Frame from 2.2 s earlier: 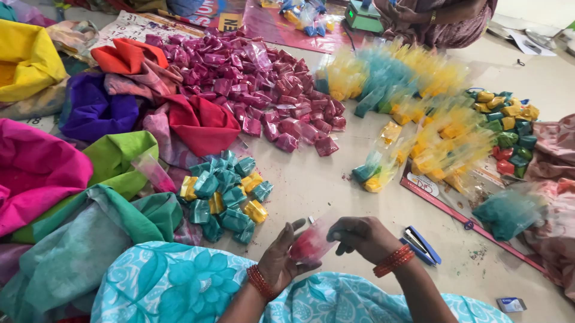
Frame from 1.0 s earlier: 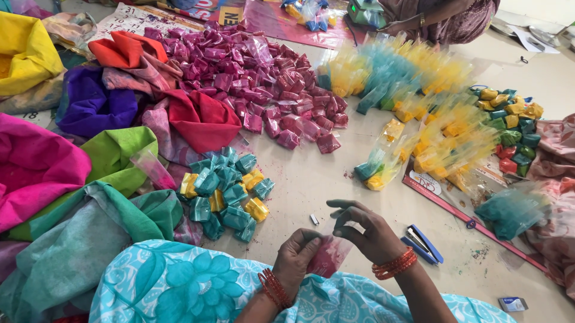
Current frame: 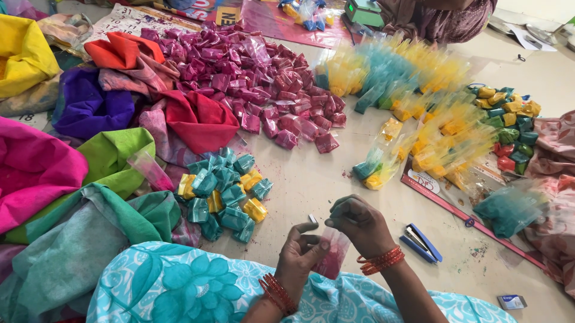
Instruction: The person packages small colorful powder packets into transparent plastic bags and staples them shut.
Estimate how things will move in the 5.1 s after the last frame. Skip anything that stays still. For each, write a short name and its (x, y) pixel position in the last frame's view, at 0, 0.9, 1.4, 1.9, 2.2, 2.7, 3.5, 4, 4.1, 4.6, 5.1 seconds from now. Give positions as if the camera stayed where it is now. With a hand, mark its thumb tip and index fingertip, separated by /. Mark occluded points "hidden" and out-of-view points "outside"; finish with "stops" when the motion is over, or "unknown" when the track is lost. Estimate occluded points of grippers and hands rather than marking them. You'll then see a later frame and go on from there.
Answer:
red powder packet in clear plastic: (331, 256) (312, 243) (310, 244) (309, 241) (309, 240) (307, 239) (318, 239) (322, 234) (319, 233) (306, 240) (306, 242)
left hand: (324, 240)/(319, 225) (314, 231)/(316, 228) (303, 228)/(305, 225) (311, 230)/(313, 227) (303, 226)/(304, 222) (299, 223)/(302, 222) (313, 229)/(305, 223) (314, 235)/(309, 231) (316, 237)/(307, 222) (298, 242)/(291, 236) (294, 244)/(295, 240)
right hand: (330, 224)/(336, 218) (328, 233)/(335, 221) (331, 229)/(329, 223) (319, 241)/(318, 232) (322, 236)/(321, 228) (319, 236)/(320, 230) (322, 234)/(321, 226) (330, 227)/(329, 222) (328, 229)/(327, 222) (310, 239)/(311, 234) (310, 240)/(311, 237)

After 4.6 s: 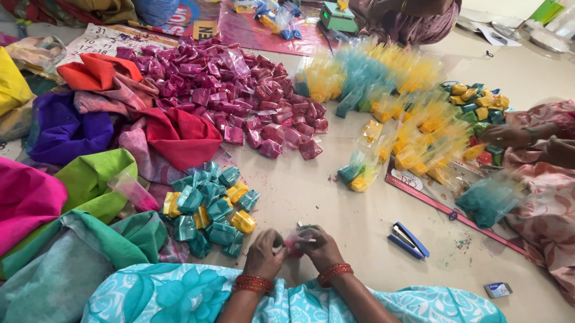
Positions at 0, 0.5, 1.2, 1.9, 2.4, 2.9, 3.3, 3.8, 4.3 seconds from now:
red powder packet in clear plastic: (293, 245) (294, 247) (292, 250) (292, 245) (295, 254) (297, 256) (296, 255) (294, 255) (291, 258)
left hand: (286, 248)/(278, 243) (282, 250)/(283, 246) (283, 250)/(281, 245) (285, 244)/(280, 239) (285, 234)/(289, 237) (289, 241)/(291, 239) (288, 240)/(289, 236) (278, 241)/(282, 236) (286, 249)/(286, 246)

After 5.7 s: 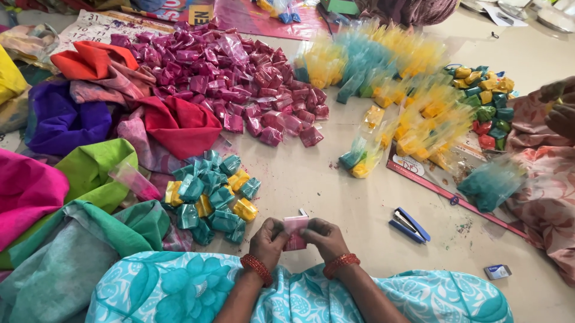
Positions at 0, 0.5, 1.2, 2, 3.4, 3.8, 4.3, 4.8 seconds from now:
red powder packet in clear plastic: (295, 236) (299, 241) (301, 251) (294, 247) (294, 245) (294, 243) (290, 244) (289, 245)
left hand: (289, 230)/(285, 230) (292, 234)/(292, 229) (293, 232)/(292, 230) (289, 234)/(289, 229) (288, 231)/(291, 231) (286, 229)/(291, 228) (289, 235)/(290, 234) (283, 244)/(284, 237)
right hand: (302, 232)/(301, 226) (305, 227)/(304, 224) (303, 226)/(300, 228) (308, 233)/(300, 230) (304, 234)/(300, 229) (304, 235)/(303, 231) (302, 241)/(298, 237) (299, 243)/(295, 238)

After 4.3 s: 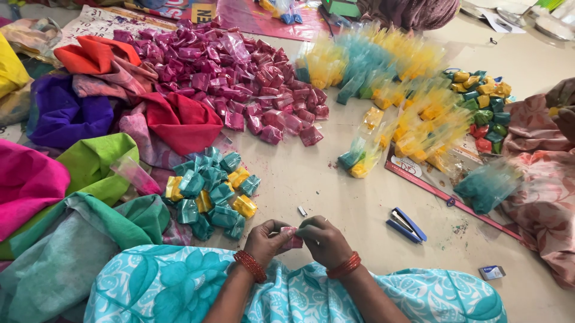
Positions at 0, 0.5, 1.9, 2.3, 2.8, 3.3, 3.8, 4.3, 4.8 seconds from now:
red powder packet in clear plastic: (291, 240) (289, 241) (296, 242) (291, 231) (285, 218) (279, 204) (240, 176) stops
blue stapler: (406, 225) (406, 225) (369, 214) (306, 232) (330, 225) (352, 200) (400, 223) stops
yellow powder packet in clear plastic: (359, 169) (359, 169) (359, 169) (359, 169) (359, 169) (359, 169) (364, 166) (343, 199) (291, 225)
left hand: (290, 230)/(291, 229) (283, 240)/(284, 233) (288, 239)/(286, 242) (297, 245)/(296, 236) (293, 242)/(292, 240) (274, 217)/(274, 214) (271, 221)/(257, 191) (280, 229)/(272, 200) (271, 209)/(293, 215)
right hand: (304, 237)/(300, 233) (300, 239)/(296, 233) (359, 219)/(365, 205) (300, 246)/(298, 228) (305, 243)/(303, 236) (341, 215)/(346, 199) (375, 175)/(378, 165) (358, 200)/(352, 195) (319, 223)/(317, 224)

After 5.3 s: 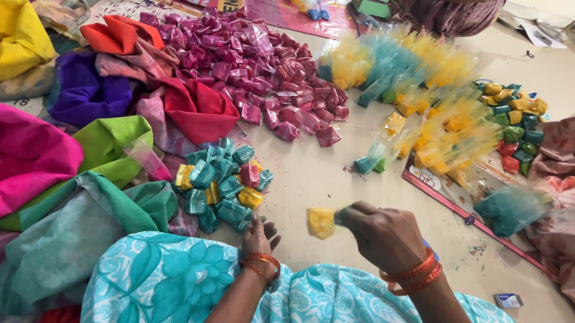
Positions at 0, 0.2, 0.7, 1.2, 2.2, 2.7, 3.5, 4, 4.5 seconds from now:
yellow powder packet in clear plastic: (322, 223) (315, 228) (288, 235) (305, 232) (305, 235) (302, 237) (315, 254) (311, 239) (309, 239)
left hand: (254, 216)/(265, 219) (249, 219)/(260, 221) (273, 211)/(291, 219) (260, 223)/(262, 222) (298, 223)/(305, 214) (298, 222)/(304, 215) (308, 230)/(315, 228) (304, 222)/(307, 219) (295, 219)/(302, 214)
right hand: (345, 223)/(334, 219) (313, 238)/(320, 223) (308, 236)/(304, 232) (314, 245)/(312, 239) (332, 219)/(331, 211) (327, 226)/(323, 217) (326, 220)/(329, 216) (339, 202)/(348, 194) (317, 232)/(328, 215)

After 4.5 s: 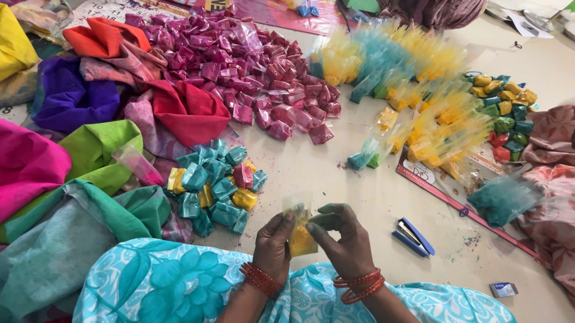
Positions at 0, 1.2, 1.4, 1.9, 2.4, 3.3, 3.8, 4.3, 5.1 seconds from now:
yellow powder packet in clear plastic: (302, 237) (299, 238) (300, 239) (305, 249) (301, 239) (294, 241) (296, 239) (296, 241) (302, 243)
left hand: (288, 216)/(296, 212) (298, 221)/(303, 220) (307, 229)/(305, 227) (310, 246)/(303, 238) (302, 238)/(297, 231) (288, 234)/(287, 231) (286, 235)/(287, 229) (281, 236)/(289, 230) (296, 227)/(296, 226)
right hand: (311, 229)/(322, 212) (314, 225)/(318, 218) (312, 225)/(313, 218) (313, 232)/(314, 228) (314, 225)/(314, 223) (304, 237)/(306, 230) (306, 237)/(307, 231) (306, 239)/(308, 233) (307, 226)/(308, 223)

